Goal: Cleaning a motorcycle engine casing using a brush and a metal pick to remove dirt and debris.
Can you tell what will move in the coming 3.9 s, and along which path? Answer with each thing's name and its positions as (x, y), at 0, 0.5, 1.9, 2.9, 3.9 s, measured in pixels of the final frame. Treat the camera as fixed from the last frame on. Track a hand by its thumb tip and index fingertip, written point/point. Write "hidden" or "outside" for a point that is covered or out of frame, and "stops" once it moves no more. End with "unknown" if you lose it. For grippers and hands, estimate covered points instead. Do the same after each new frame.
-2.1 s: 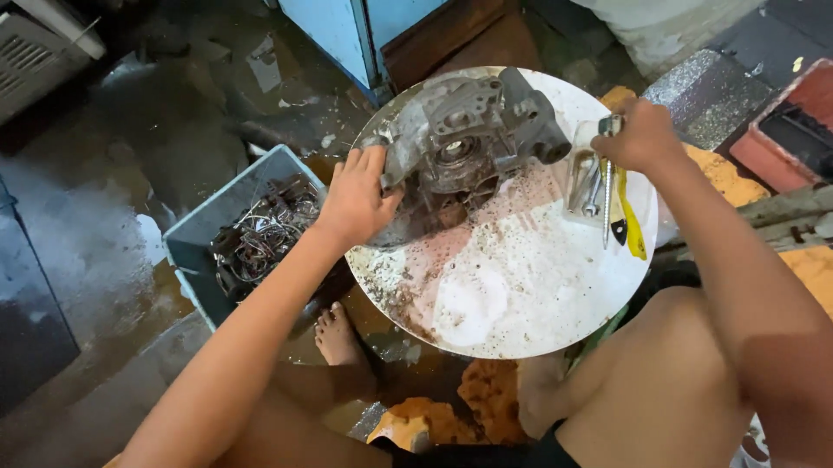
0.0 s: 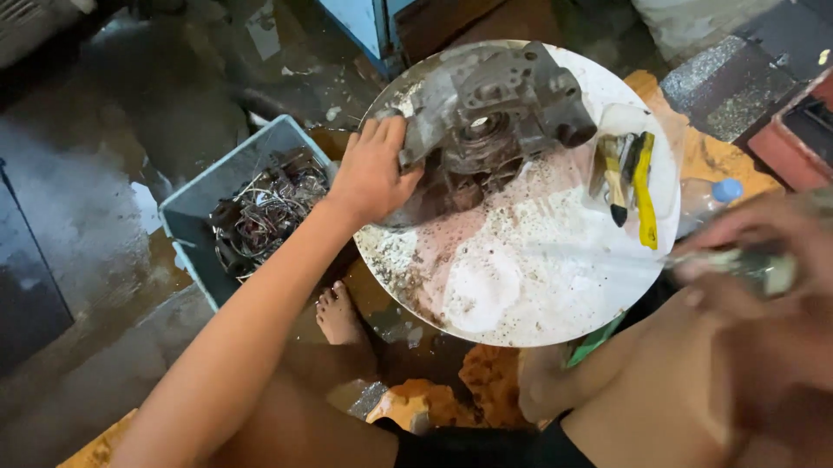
screwdriver with cream and black handle: hidden (573, 243) (533, 208) (550, 211) (531, 209)
left hand: (423, 174)/(401, 146) (427, 172)/(408, 142) (418, 173)/(415, 134) (417, 170)/(414, 144) (422, 175)/(411, 145)

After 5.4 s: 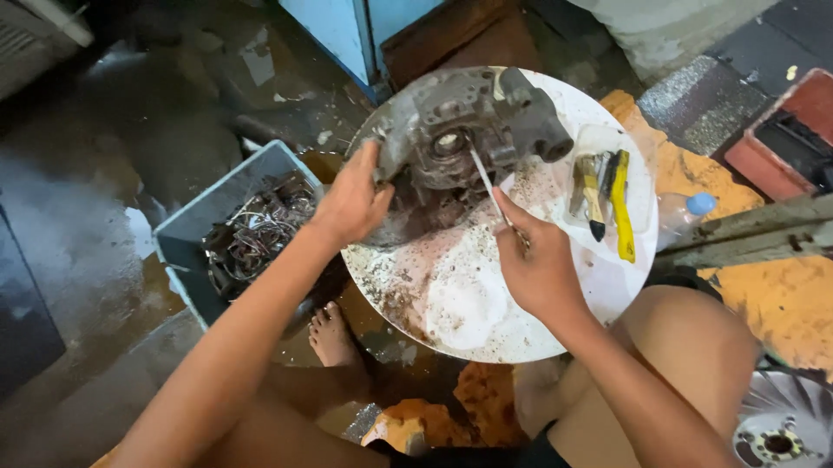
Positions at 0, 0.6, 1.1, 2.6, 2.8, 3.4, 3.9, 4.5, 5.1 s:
grey metal engine casing: (453, 148) (457, 148) (459, 152) (453, 154) (446, 159) (449, 166) (444, 165) (440, 173) (449, 164)
screwdriver with cream and black handle: (497, 202) (506, 213) (516, 243) (562, 249) (656, 237) (637, 207) hidden hidden hidden
small paintbrush with black-tipped handle: (592, 202) (592, 202) (592, 202) (592, 202) (592, 202) (592, 202) (592, 202) (585, 183) (582, 184)
left hand: (387, 187)/(384, 161) (396, 190)/(389, 157) (397, 193)/(387, 158) (405, 201)/(387, 141) (395, 190)/(386, 138) (389, 139)/(383, 118) (389, 152)/(380, 122) (396, 159)/(382, 115) (433, 182)/(405, 110)
right hand: (508, 235)/(497, 199) (518, 258)/(505, 219) (527, 264)/(514, 236) (574, 262)/(568, 243) (644, 234)/(643, 213) (630, 210)/(636, 192) (572, 223)/(601, 199) (586, 188)/(597, 197) (575, 176)/(578, 190)

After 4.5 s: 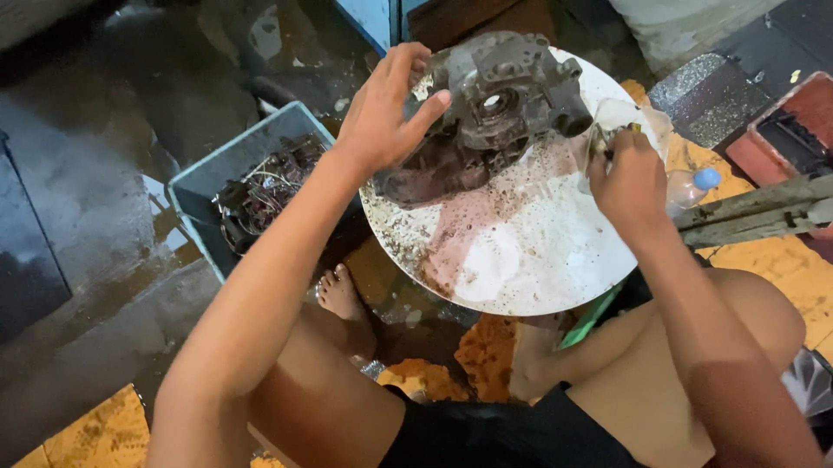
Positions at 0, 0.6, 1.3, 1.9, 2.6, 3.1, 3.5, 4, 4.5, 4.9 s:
grey metal engine casing: (482, 114) (486, 112) (497, 92) (489, 95) (486, 103) stops
small paintbrush with black-tipped handle: (607, 146) (606, 138) (474, 205) (452, 200) (459, 193) (448, 215) (462, 191) (446, 199) (453, 199) (456, 201)
left hand: (445, 95)/(430, 56) (471, 126)/(447, 58) (478, 116)/(454, 51) (462, 102)/(447, 58) (460, 111)/(445, 59) stops
right hand: (605, 154)/(614, 163) (599, 136)/(601, 150) (467, 228)/(465, 225) (437, 206)/(451, 216) (444, 202)/(444, 206) (436, 217)/(430, 211) (445, 204)/(447, 210) (438, 205)/(435, 206) (443, 204)/(448, 210) (443, 211)/(439, 214)

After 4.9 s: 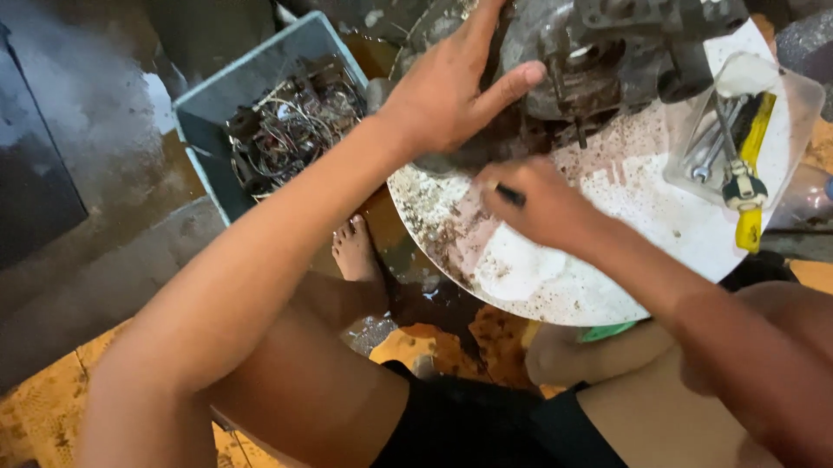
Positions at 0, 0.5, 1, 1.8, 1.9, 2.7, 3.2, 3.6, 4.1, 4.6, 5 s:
small paintbrush with black-tipped handle: (502, 191) (497, 205) (495, 209) (487, 166) (456, 190) (474, 163) (466, 152) (497, 134) (480, 163) (490, 175) (453, 214)
left hand: (537, 74)/outside (537, 74)/outside (535, 74)/outside (529, 76)/outside (528, 78)/outside (518, 52)/(496, 2) (420, 21)/(408, 44) (424, 50)/(413, 58) (394, 58)/(374, 72) (405, 72)/(365, 108) (384, 71)/(363, 118)
right hand: (482, 195)/(476, 196) (482, 203)/(474, 190) (522, 210)/(514, 222) (501, 164)/(485, 153) (470, 182)/(465, 181) (485, 163)/(458, 156) (459, 149)/(471, 167) (478, 131)/(486, 126) (466, 151)/(453, 159) (467, 175)/(456, 172) (446, 220)/(451, 222)

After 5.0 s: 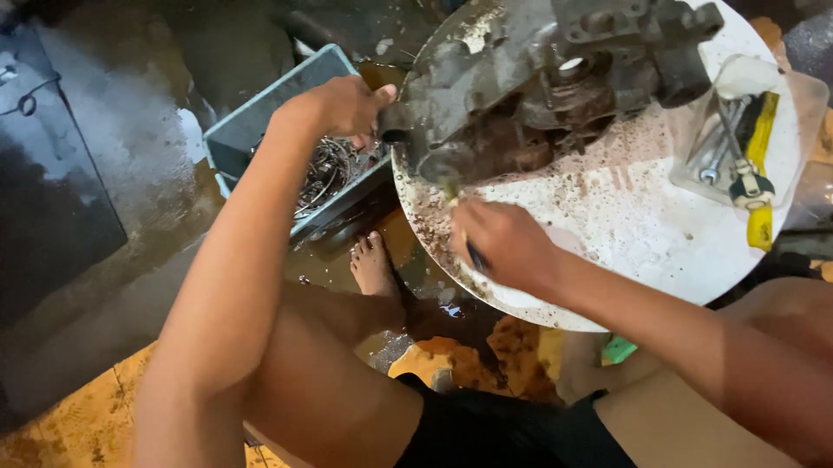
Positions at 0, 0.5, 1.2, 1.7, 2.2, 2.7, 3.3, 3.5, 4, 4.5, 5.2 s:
grey metal engine casing: (553, 78) (554, 74) (556, 72) (558, 67) (559, 65) (573, 67) (520, 108) (524, 97) (511, 94) (527, 77) (541, 76)
small paintbrush with black-tipped handle: (461, 224) (406, 173) (403, 177) (409, 160) (418, 150) (408, 49) (453, 19) outside (567, 25) (629, 41) (639, 166)
left hand: (392, 94)/(374, 138) (394, 94)/(386, 116) (401, 87)/(399, 99) (402, 89)/(392, 112) (383, 91)/(387, 102) (382, 96)/(384, 109) (395, 90)/(391, 101) (398, 92)/(389, 108) (397, 94)/(393, 102) (396, 93)/(393, 98) (393, 97)/(392, 109)
right hand: (454, 229)/(460, 231) (426, 212)/(399, 187) (406, 209)/(388, 175) (434, 219)/(389, 173) (399, 166)/(392, 158) (390, 64)/(400, 88) (436, 44)/(446, 11) outside/(528, 4) (528, 64)/(530, 93) (600, 60)/(601, 76) (637, 169)/(624, 165)

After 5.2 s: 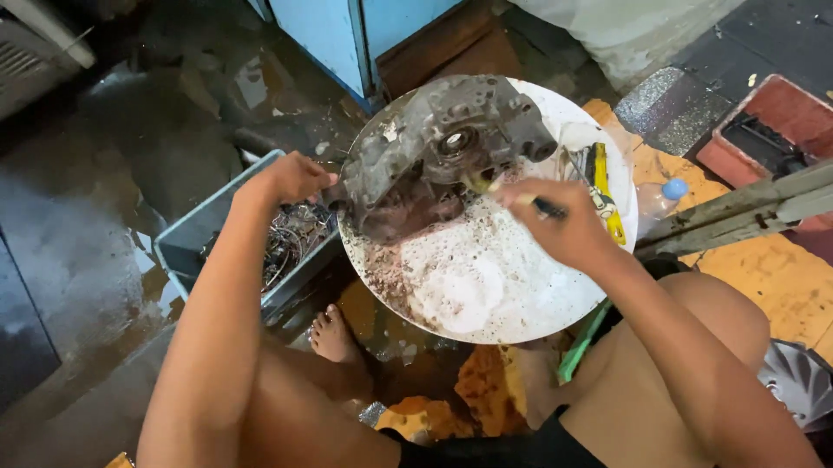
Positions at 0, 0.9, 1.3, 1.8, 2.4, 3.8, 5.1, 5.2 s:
small paintbrush with black-tipped handle: (514, 195) (519, 208) (639, 154) (569, 188) stops
yellow-handled wire brush: (604, 189) (604, 189) (604, 189) (599, 182) (550, 259) (388, 246) (393, 245) (395, 208)
left hand: (332, 177)/(333, 187) (332, 178)/(332, 189) (342, 169)/(328, 173) (349, 159)/(331, 159) (400, 154)/(387, 142) (419, 153)/(394, 149) stops
right hand: (508, 194)/(499, 192) (522, 217)/(512, 215) (627, 159)/(619, 151) (591, 232)/(615, 198) (569, 292)/(552, 270) (407, 301)/(402, 289) (410, 296)/(405, 265) (402, 262)/(400, 256)

